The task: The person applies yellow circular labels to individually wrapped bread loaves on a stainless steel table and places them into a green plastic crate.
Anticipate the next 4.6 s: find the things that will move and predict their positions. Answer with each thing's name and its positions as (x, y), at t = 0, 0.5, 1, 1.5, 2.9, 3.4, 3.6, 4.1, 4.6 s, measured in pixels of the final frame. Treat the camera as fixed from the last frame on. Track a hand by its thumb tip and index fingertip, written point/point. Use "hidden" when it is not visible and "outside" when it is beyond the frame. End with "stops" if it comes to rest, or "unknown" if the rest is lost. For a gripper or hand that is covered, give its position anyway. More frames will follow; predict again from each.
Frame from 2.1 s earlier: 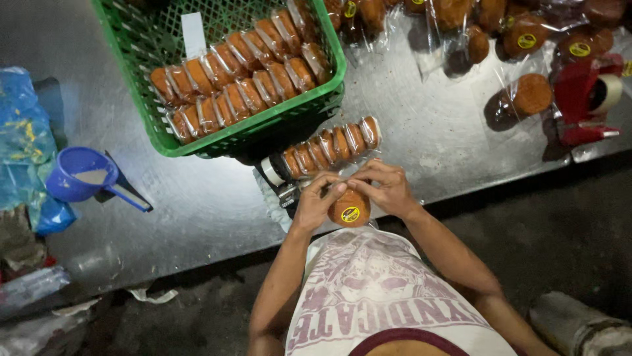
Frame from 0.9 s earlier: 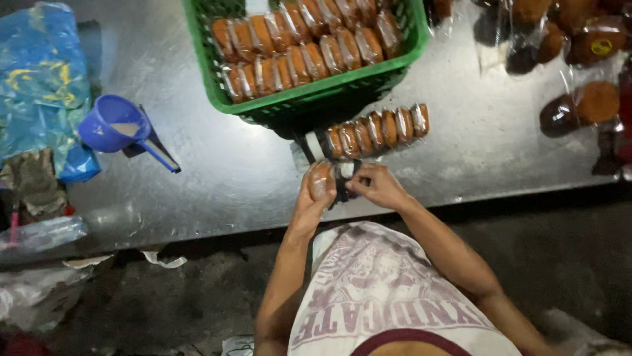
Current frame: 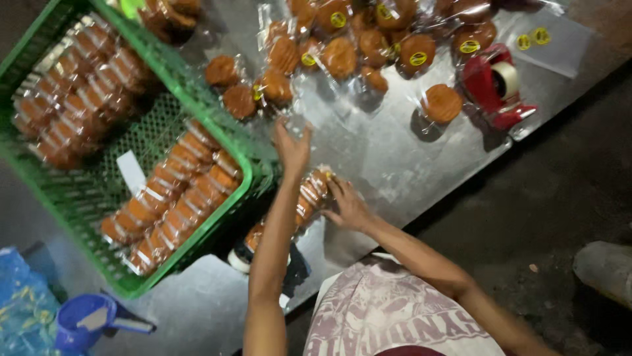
plastic-wrapped round bun: (278, 87) (303, 108) (358, 188) (307, 252) (300, 264) (263, 287) (248, 304) (262, 273) (324, 228)
left hand: (309, 126)/(284, 116) (305, 104)/(273, 89) (345, 220)/(346, 202) (278, 245)/(284, 237) (272, 260)/(273, 265) (236, 308)/(232, 288) (226, 319)/(224, 300) (269, 291)/(239, 266) (293, 231)/(308, 220)
right hand: (321, 207)/(330, 175) (363, 171)/(358, 167) (364, 180)/(348, 179) (287, 248)/(292, 242) (280, 254)/(293, 257) (250, 298)/(250, 276) (245, 274)/(254, 270) (266, 295)/(275, 289) (320, 244)/(319, 219)

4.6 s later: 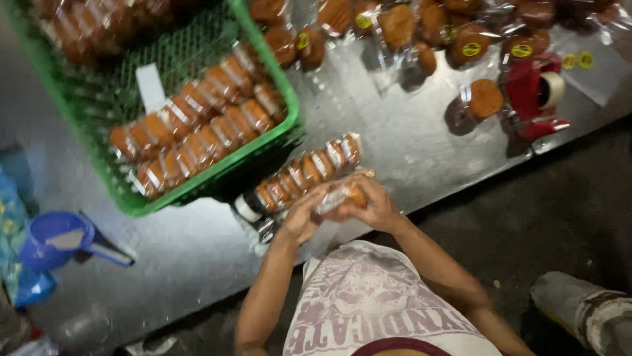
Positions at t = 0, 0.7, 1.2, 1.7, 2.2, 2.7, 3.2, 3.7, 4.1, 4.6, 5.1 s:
plastic-wrapped round bun: (346, 198) (359, 150) stops
plastic-wrapped round bun: (397, 26) (395, 44) (327, 203) (296, 231) (300, 233) (305, 233) (292, 241) (245, 265) (221, 268) (291, 244) (403, 157)
left hand: (319, 191)/(334, 185) (393, 73)/(395, 81) (333, 203)/(328, 180) (306, 214)/(301, 205) (287, 212)/(302, 204) (318, 217)/(314, 209) (286, 220)/(286, 223) (240, 262)/(240, 245) (233, 264)/(228, 244) (302, 246)/(303, 220) (318, 198)/(311, 189)
right hand: (343, 210)/(348, 186) (389, 169)/(405, 150) (338, 192)/(335, 176) (312, 206)/(319, 206) (309, 219)/(316, 195) (317, 200)/(316, 195) (298, 215)/(307, 219) (255, 235)/(264, 231) (276, 246)/(285, 243) (297, 240)/(311, 221) (393, 166)/(413, 153)

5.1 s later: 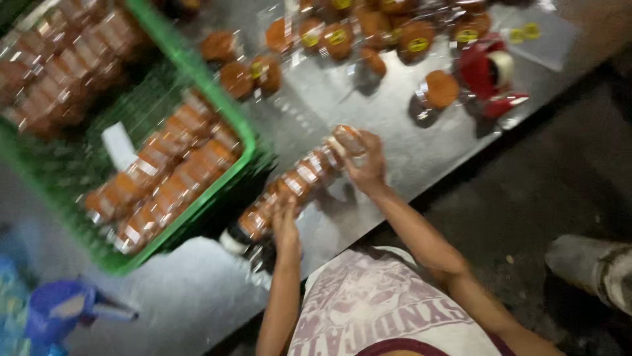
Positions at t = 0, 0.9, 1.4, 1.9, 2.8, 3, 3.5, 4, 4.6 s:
row of five wrapped buns: hidden (295, 174) (273, 190) (18, 130) (65, 127) stops
plastic-wrapped round bun: hidden hidden hidden hidden hidden hidden (379, 71) (290, 196) (259, 241)
left hand: (289, 203)/(284, 196) (302, 178)/(297, 174) (264, 215)/(236, 198) (29, 171)/outside (239, 224)/(227, 215) (270, 208)/(270, 215) (337, 151)/(316, 132) (275, 184)/(282, 180) (218, 237)/(209, 224)
right hand: (346, 151)/(360, 133) (290, 186)/(313, 143) (273, 216)/(319, 158) (45, 154)/(31, 50) (262, 187)/(269, 163) (302, 166)/(303, 142) (379, 80)/(384, 59) (289, 173)/(290, 171) (258, 220)/(252, 215)

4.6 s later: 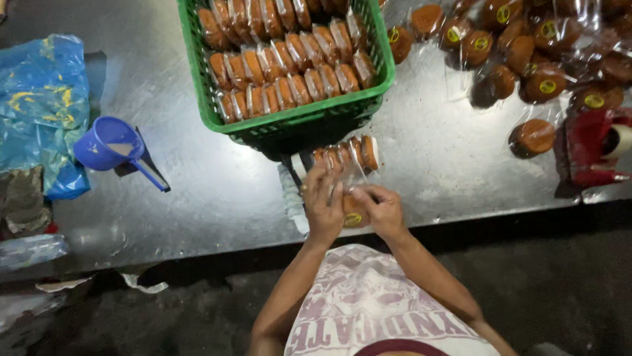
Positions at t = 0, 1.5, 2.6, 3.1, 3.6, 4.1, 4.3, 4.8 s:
plastic-wrapped round bun: (354, 210) (292, 218) (394, 161) (391, 148) (384, 153) stops
plastic-wrapped round bun: (534, 135) (534, 135) (534, 135) (546, 131) (430, 152) (362, 190) (347, 208) (322, 233)
left hand: (338, 185)/(336, 170) (289, 212)/(288, 199) (343, 162)/(346, 154) (396, 167)/(393, 152) (418, 170)/(414, 155) (343, 174)/(352, 168) (332, 186)/(345, 181) (340, 217)/(340, 211)
right hand: (354, 191)/(348, 184) (310, 188)/(317, 191) (395, 165)/(409, 152) (497, 137)/(552, 128) (444, 164)/(440, 155) (376, 167)/(378, 171) (357, 192)/(366, 172) (336, 199)/(334, 191)

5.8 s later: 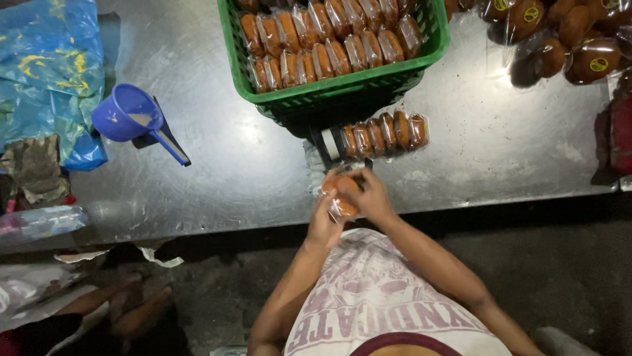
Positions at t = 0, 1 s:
plastic-wrapped round bun: (342, 194) (373, 204)
left hand: (333, 193)/(337, 173) (360, 204)/(368, 196)
right hand: (342, 181)/(347, 171) (366, 205)/(375, 177)

